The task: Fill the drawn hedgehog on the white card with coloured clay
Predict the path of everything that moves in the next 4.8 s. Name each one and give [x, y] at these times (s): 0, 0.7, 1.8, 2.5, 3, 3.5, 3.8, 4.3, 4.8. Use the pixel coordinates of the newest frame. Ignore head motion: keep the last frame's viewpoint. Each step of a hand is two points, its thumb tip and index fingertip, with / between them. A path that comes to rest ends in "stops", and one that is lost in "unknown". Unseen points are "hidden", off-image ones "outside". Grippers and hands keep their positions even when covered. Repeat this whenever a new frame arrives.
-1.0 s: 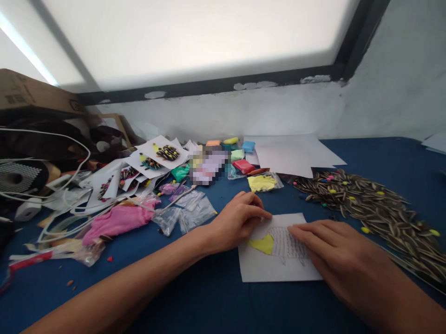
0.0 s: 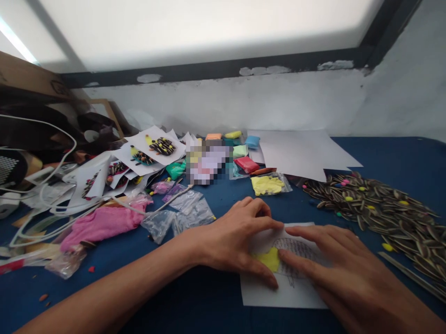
white card with hedgehog drawing: [283, 265] [283, 265] [283, 265] [283, 265] [283, 265] [284, 268] [297, 276] [298, 285] [285, 317]
left hand: [279, 292]/[289, 232] [278, 290]/[287, 228] [280, 293]/[290, 230] [278, 295]/[293, 232] [277, 287]/[292, 231] [263, 228]/[281, 227] [265, 226]/[277, 226] [267, 233]/[271, 235] [268, 240]/[270, 242]
right hand: [319, 266]/[281, 255] [313, 255]/[278, 251] [319, 265]/[278, 252] [318, 276]/[274, 261] [311, 296]/[278, 283] [330, 290]/[284, 277] [344, 251]/[314, 234] [363, 246]/[382, 269] [358, 252]/[360, 263]

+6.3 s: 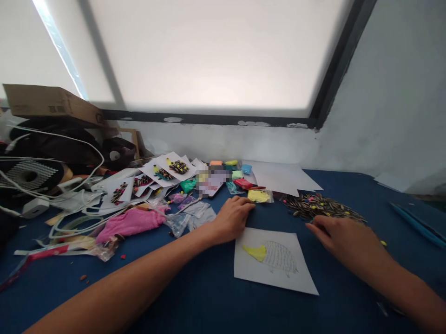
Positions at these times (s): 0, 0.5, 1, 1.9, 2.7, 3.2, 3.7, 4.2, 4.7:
left hand: [249, 212]/[256, 209] [249, 214]/[255, 211] [249, 214]/[255, 211] [262, 223]/[263, 216] [258, 219]/[261, 205] [261, 229]/[263, 213] [260, 229]/[263, 213] [261, 229]/[262, 213] [257, 221]/[263, 209]
right hand: [311, 223]/[320, 237] [342, 242]/[358, 259] [351, 266]/[353, 271] [295, 239]/[302, 251] [299, 241]/[304, 252] [298, 244]/[306, 257] stops

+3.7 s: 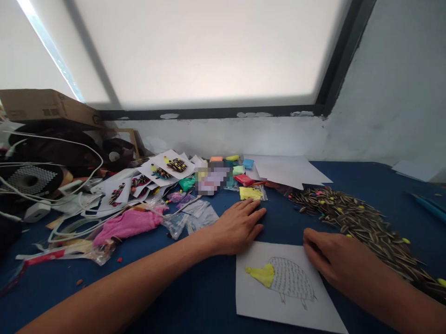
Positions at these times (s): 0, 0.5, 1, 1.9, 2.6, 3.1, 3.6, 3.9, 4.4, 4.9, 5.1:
bag of bright yellow clay: [252, 193] [252, 193] [260, 195] [275, 205] [281, 203] stops
bag of red clay: [244, 180] [244, 180] [244, 180] [244, 180] [243, 185] [243, 187] [245, 188] [246, 188] [270, 188] stops
bag of brown clay: [280, 188] [280, 188] [280, 188] [280, 188] [280, 188] [287, 188] [285, 178] [301, 196] stops
left hand: [264, 227]/[266, 210] [264, 227]/[265, 210] [260, 219]/[266, 206] [265, 220]/[267, 216] [259, 191]/[258, 194] [271, 190]/[279, 186] [273, 175]/[279, 179] [255, 171]/[266, 165] [254, 197]/[267, 180] [252, 197]/[261, 186] [250, 195]/[257, 186]

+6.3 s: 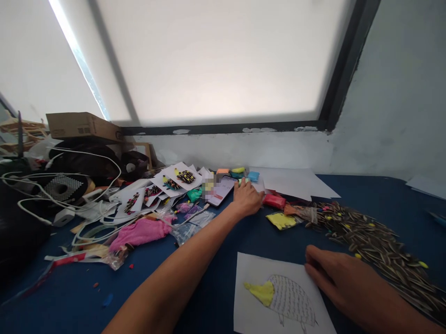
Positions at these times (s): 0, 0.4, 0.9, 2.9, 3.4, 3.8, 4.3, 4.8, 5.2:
bag of pale green clay: [244, 182] [257, 183] [262, 190] [261, 215] stops
bag of emerald green clay: [194, 195] [194, 195] [194, 195] hidden hidden [212, 175] [244, 207] stops
left hand: [264, 192]/[257, 190] [261, 180]/[262, 181] [257, 178]/[257, 173] unknown

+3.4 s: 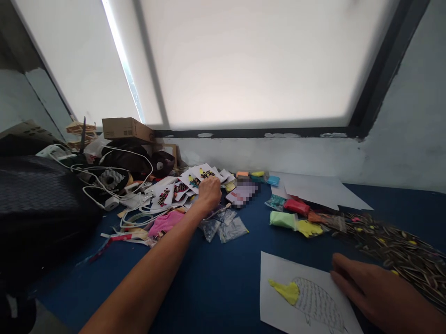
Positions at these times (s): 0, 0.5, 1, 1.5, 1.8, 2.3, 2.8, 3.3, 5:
bag of emerald green clay: hidden [235, 177] [266, 211] stops
bag of salmon pink clay: hidden hidden hidden hidden [231, 185] [230, 178] [366, 254] [391, 272] [444, 327]
small bag of pale yellow clay: [231, 186] [231, 186] [231, 186] [231, 186] [231, 186] [231, 186] [230, 184] [229, 183] [293, 195]
left hand: [223, 188]/[219, 181] [229, 175]/[231, 175] [237, 187]/[235, 181] [233, 191]/[232, 185] [228, 187]/[226, 181] [225, 176]/[222, 172] [240, 184]/[239, 181] [231, 188]/[229, 183] [409, 327]/[390, 303]
right hand: [328, 271]/[341, 283] [328, 271]/[337, 284] [330, 271]/[339, 285] [327, 275]/[340, 290] [327, 275]/[339, 289] [326, 275]/[337, 289] [330, 272]/[339, 284] [329, 274]/[339, 288] [301, 276]/[299, 258]

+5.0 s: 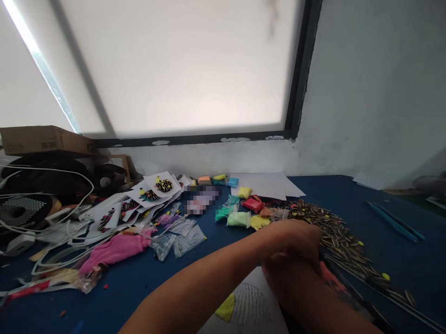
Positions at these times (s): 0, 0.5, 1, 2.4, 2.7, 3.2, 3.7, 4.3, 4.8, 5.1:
white card with hedgehog drawing: [247, 304] [243, 299] [254, 269] [248, 273] stops
bag of emerald green clay: [223, 213] [227, 208] [232, 204] [261, 226] [263, 226] [262, 226] [264, 224] stops
bag of salmon pink clay: [330, 275] [271, 201] [241, 194] stops
left hand: [320, 281]/[308, 267] [270, 197]/[267, 200] [225, 210]/[235, 204] [266, 228]/[269, 227] [268, 231]/[269, 227] [272, 232]/[270, 229] [271, 229]/[276, 223] [268, 212]/[269, 215] [265, 217]/[267, 209] [266, 217]/[267, 214]
right hand: [254, 265]/[252, 249] [280, 261]/[271, 268] [286, 245]/[284, 254] [275, 223]/[275, 238] [271, 230]/[275, 239] [273, 227]/[277, 241] [276, 223]/[278, 234] [279, 223]/[286, 227] [272, 231]/[270, 216] [272, 233]/[270, 216]

